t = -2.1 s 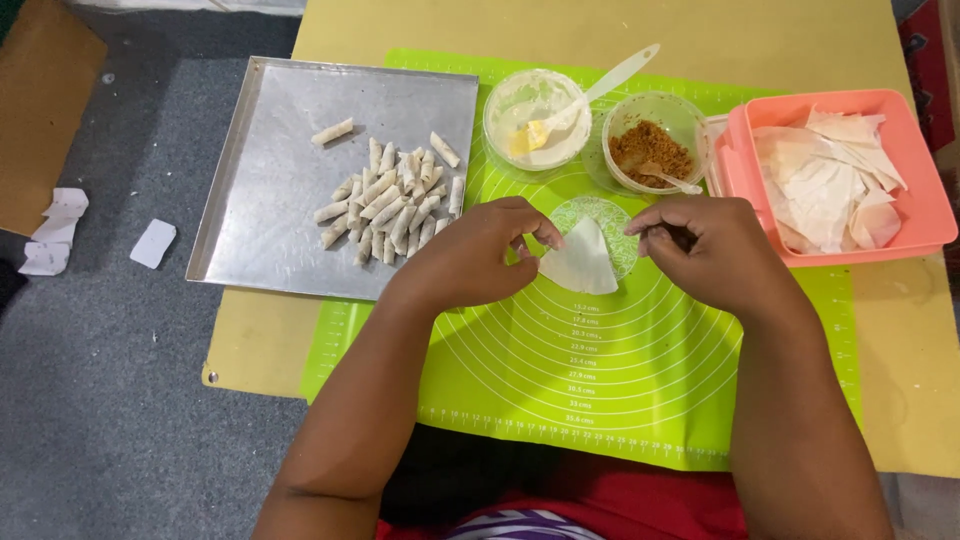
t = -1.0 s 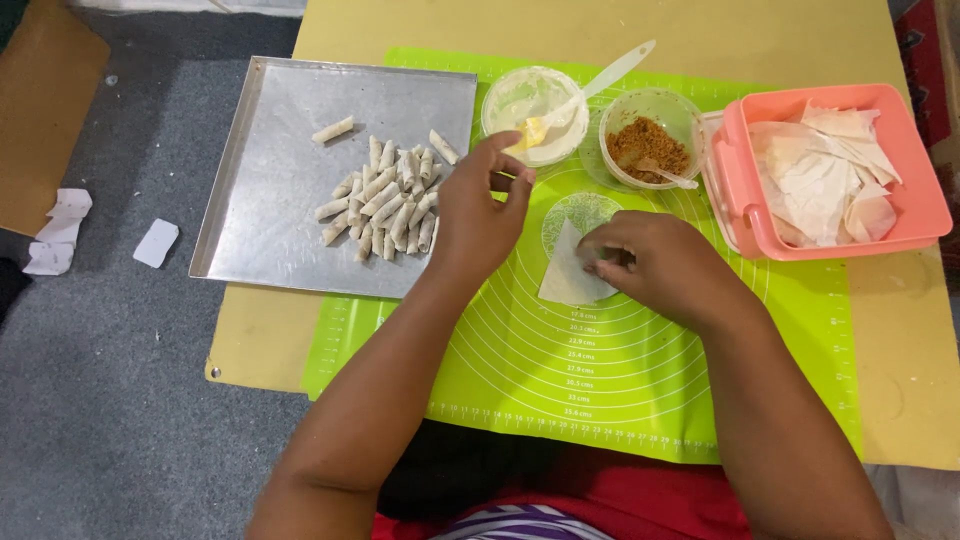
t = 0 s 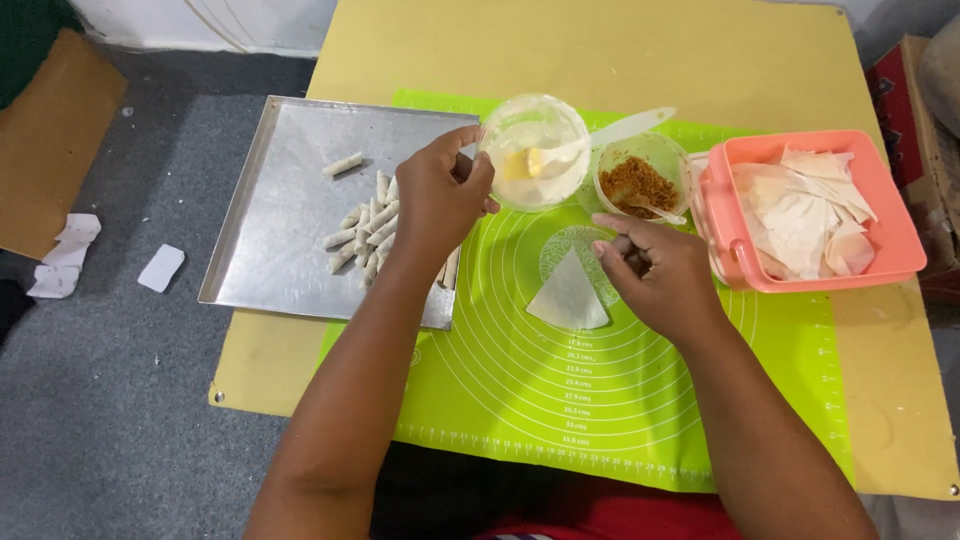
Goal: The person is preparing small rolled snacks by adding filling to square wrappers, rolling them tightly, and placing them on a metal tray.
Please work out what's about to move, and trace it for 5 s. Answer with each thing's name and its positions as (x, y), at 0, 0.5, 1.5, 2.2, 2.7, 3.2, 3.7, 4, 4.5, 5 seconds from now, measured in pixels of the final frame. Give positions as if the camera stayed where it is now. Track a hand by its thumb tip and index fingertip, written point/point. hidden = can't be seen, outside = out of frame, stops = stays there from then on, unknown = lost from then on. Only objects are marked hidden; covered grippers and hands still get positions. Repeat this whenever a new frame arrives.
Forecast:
clear tub of white paste: (534, 152) (563, 205) (523, 162) stops
pastry brush with yellow bristles: (588, 143) (611, 211) (681, 202) (657, 223) (646, 223) (650, 220) (653, 219) (648, 219) (647, 224) (638, 228)
left hand: (484, 167)/(477, 140) (508, 196)/(518, 165) (481, 179)/(481, 152) (549, 265)/(516, 278) (555, 289)/(522, 285) stops
right hand: (604, 243)/(598, 215) (657, 209)/(641, 199) (743, 181)/(717, 194) (707, 189)/(691, 201) (680, 197)/(670, 208) (687, 195)/(675, 208) (693, 195)/(679, 210) (680, 198)/(669, 205) (681, 200)/(671, 211) (664, 204)/(654, 213)

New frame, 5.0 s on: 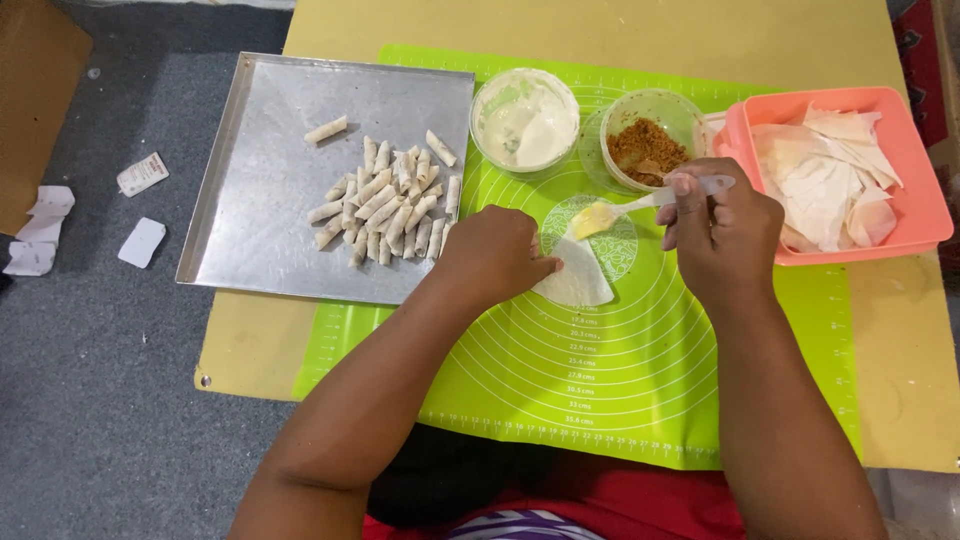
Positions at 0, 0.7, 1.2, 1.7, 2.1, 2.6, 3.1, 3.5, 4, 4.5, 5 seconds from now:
triangular pastry wrapper: (578, 273) (596, 291) stops
pastry brush with yellow bristles: (653, 199) (661, 120) (572, 106) stops
small clear plastic spoon: (655, 172) (655, 172) (655, 172) (668, 181) (684, 162) (649, 150) (649, 174) (658, 168) (647, 152) (657, 158) (662, 175)
left hand: (562, 267)/(523, 264) (504, 173)/(472, 145) (517, 198)/(472, 111) (590, 216)/(577, 162) (618, 240)/(616, 187) (613, 244)/(620, 188) (611, 248)/(620, 194) (611, 248)/(620, 194) (611, 249)/(618, 192) (610, 251)/(618, 192) (574, 213)/(563, 192)
right hand: (684, 174)/(672, 184) (740, 133)/(718, 116) (673, 46)/(688, 2) (693, 200)/(696, 177) (704, 161)/(724, 176) (675, 153)/(677, 153) (667, 175)/(670, 173) (694, 171)/(690, 178) (661, 157)/(664, 164) (697, 164)/(685, 171) (706, 170)/(703, 192)

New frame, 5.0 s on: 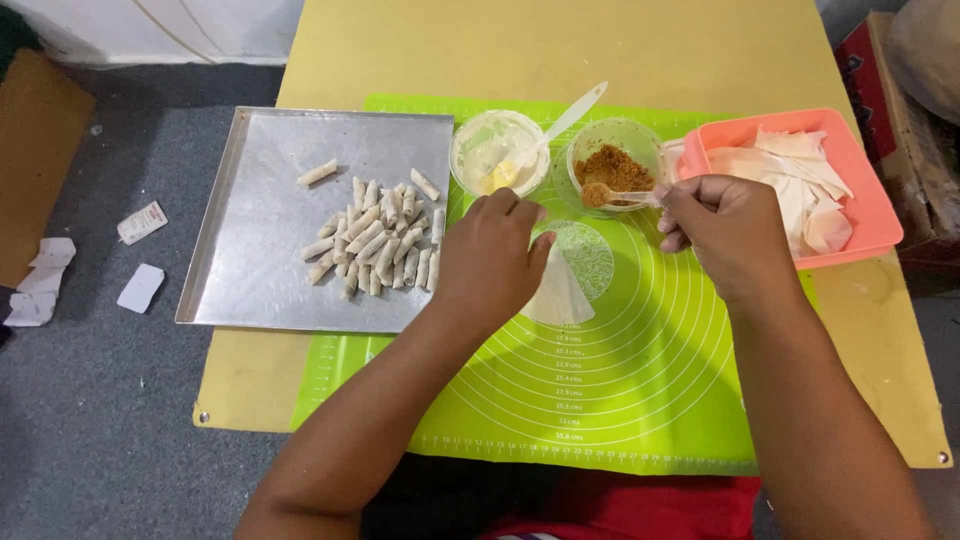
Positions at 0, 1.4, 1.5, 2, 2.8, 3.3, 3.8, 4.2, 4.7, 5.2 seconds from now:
small clear plastic spoon: (624, 197) (586, 292) (584, 294) (591, 268) (633, 195) stops
left hand: (547, 235)/(537, 216) (521, 294)/(518, 282) (520, 294)/(517, 282) (519, 291)/(516, 285) (527, 300)/(508, 294) (522, 306)/(510, 308) (543, 293)/(537, 290) (539, 291)/(516, 257) (540, 299)/(525, 254) (537, 295)/(525, 248)
right hand: (664, 190)/(663, 210) (623, 298)/(613, 288) (620, 302)/(613, 297) (624, 278)/(621, 275) (627, 237)/(633, 225) (586, 305)/(587, 304) (590, 290)/(588, 289) (588, 291)/(586, 289) (582, 291)/(579, 287) (572, 287)/(566, 283)

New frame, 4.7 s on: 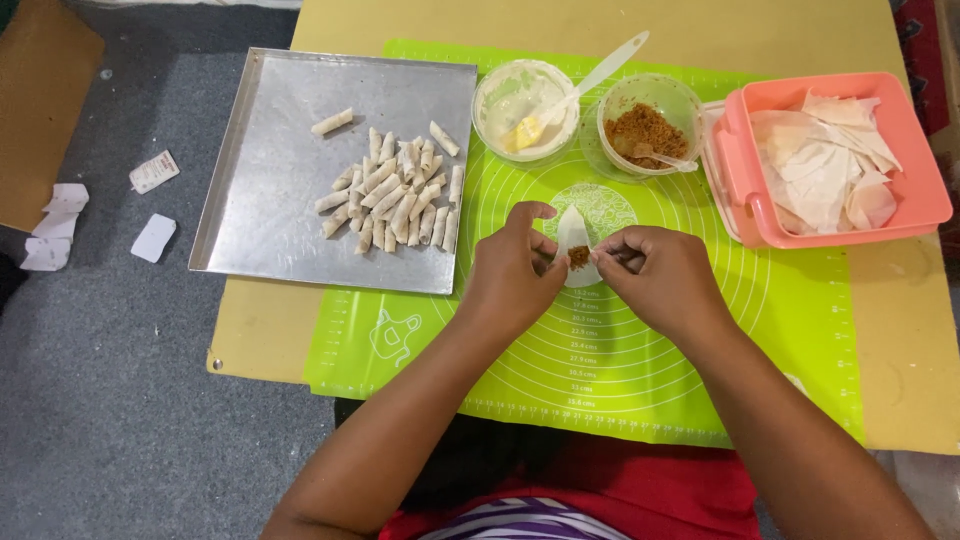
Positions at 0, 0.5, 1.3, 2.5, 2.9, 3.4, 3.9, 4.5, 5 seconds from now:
left hand: (560, 263)/(547, 216) (558, 259)/(547, 210) (562, 258)/(562, 216) (567, 265)/(563, 254) (571, 264)/(567, 252) (574, 264)/(570, 256) (562, 277)/(567, 263) stops
right hand: (603, 257)/(600, 254) (594, 253)/(587, 249) (593, 272)/(583, 253) (596, 267)/(588, 251) (596, 266)/(591, 252) (605, 270)/(595, 261) (607, 278)/(599, 274) (595, 268)/(597, 264) (598, 267)/(596, 260)

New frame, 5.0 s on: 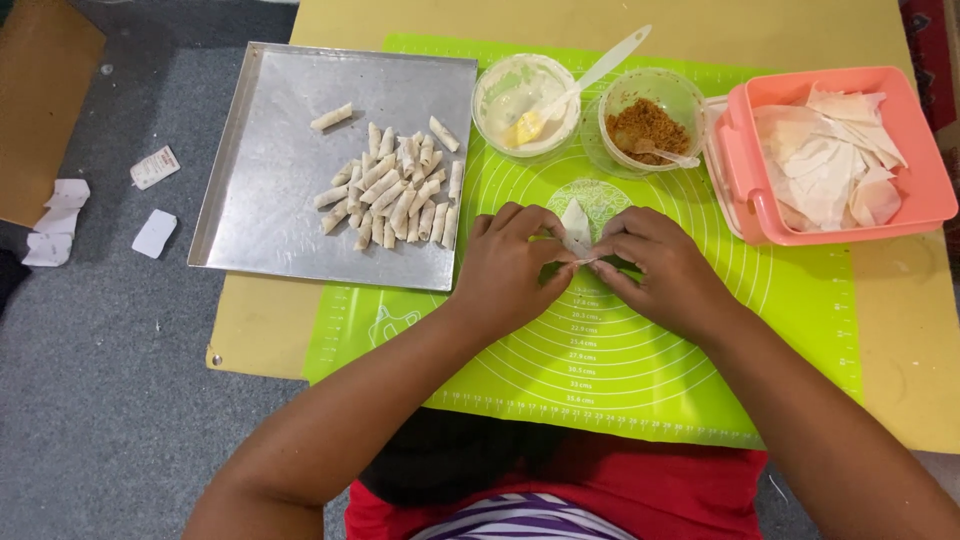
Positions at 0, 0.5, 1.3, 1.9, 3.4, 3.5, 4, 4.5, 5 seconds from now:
left hand: (567, 264)/(566, 259) (564, 259)/(558, 254) (569, 250)/(560, 249) (567, 250)/(561, 252) (570, 246)/(561, 241) (574, 251)/(565, 241) (574, 245)/(564, 239) stops
right hand: (598, 262)/(595, 256) (591, 256)/(596, 253) (598, 259)/(595, 249) (589, 257)/(591, 255) (592, 247)/(595, 242) stops

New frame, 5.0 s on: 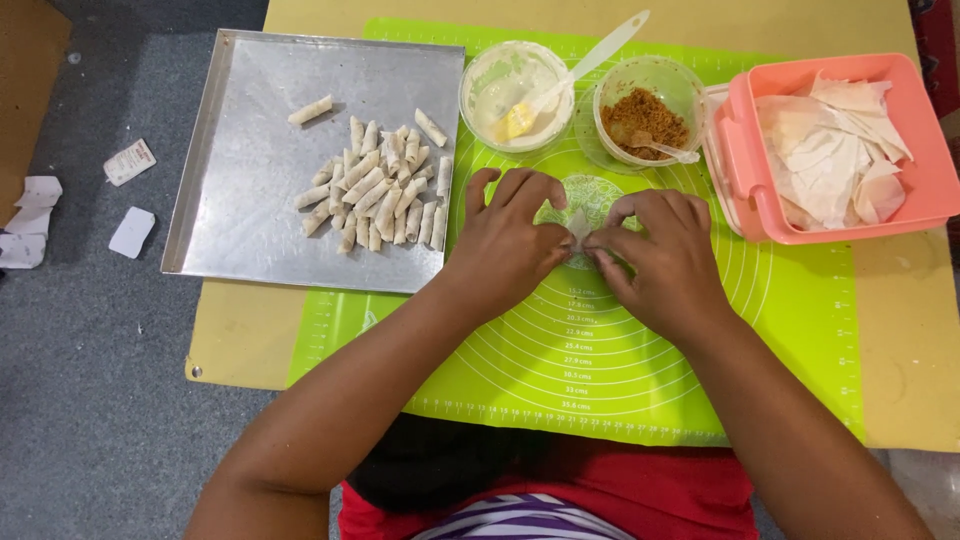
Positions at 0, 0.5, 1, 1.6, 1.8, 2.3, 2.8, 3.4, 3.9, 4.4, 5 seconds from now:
left hand: (567, 244)/(562, 241) (565, 246)/(558, 238) (567, 241)/(557, 234) (571, 238)/(561, 230) (569, 233)/(562, 228) (571, 235)/(557, 231) (567, 223)/(559, 225) (563, 226)/(557, 222) (565, 229)/(561, 223) (568, 230)/(567, 227) (578, 238)/(573, 235)
right hand: (601, 249)/(597, 245) (596, 245)/(596, 239) (595, 240)/(599, 237) (594, 238)/(595, 233) (600, 236)/(599, 230) (596, 237)/(597, 226) (597, 236)/(598, 226) (602, 235)/(595, 223) (615, 224)/(601, 201) (604, 230)/(597, 216) (600, 238)/(597, 230)

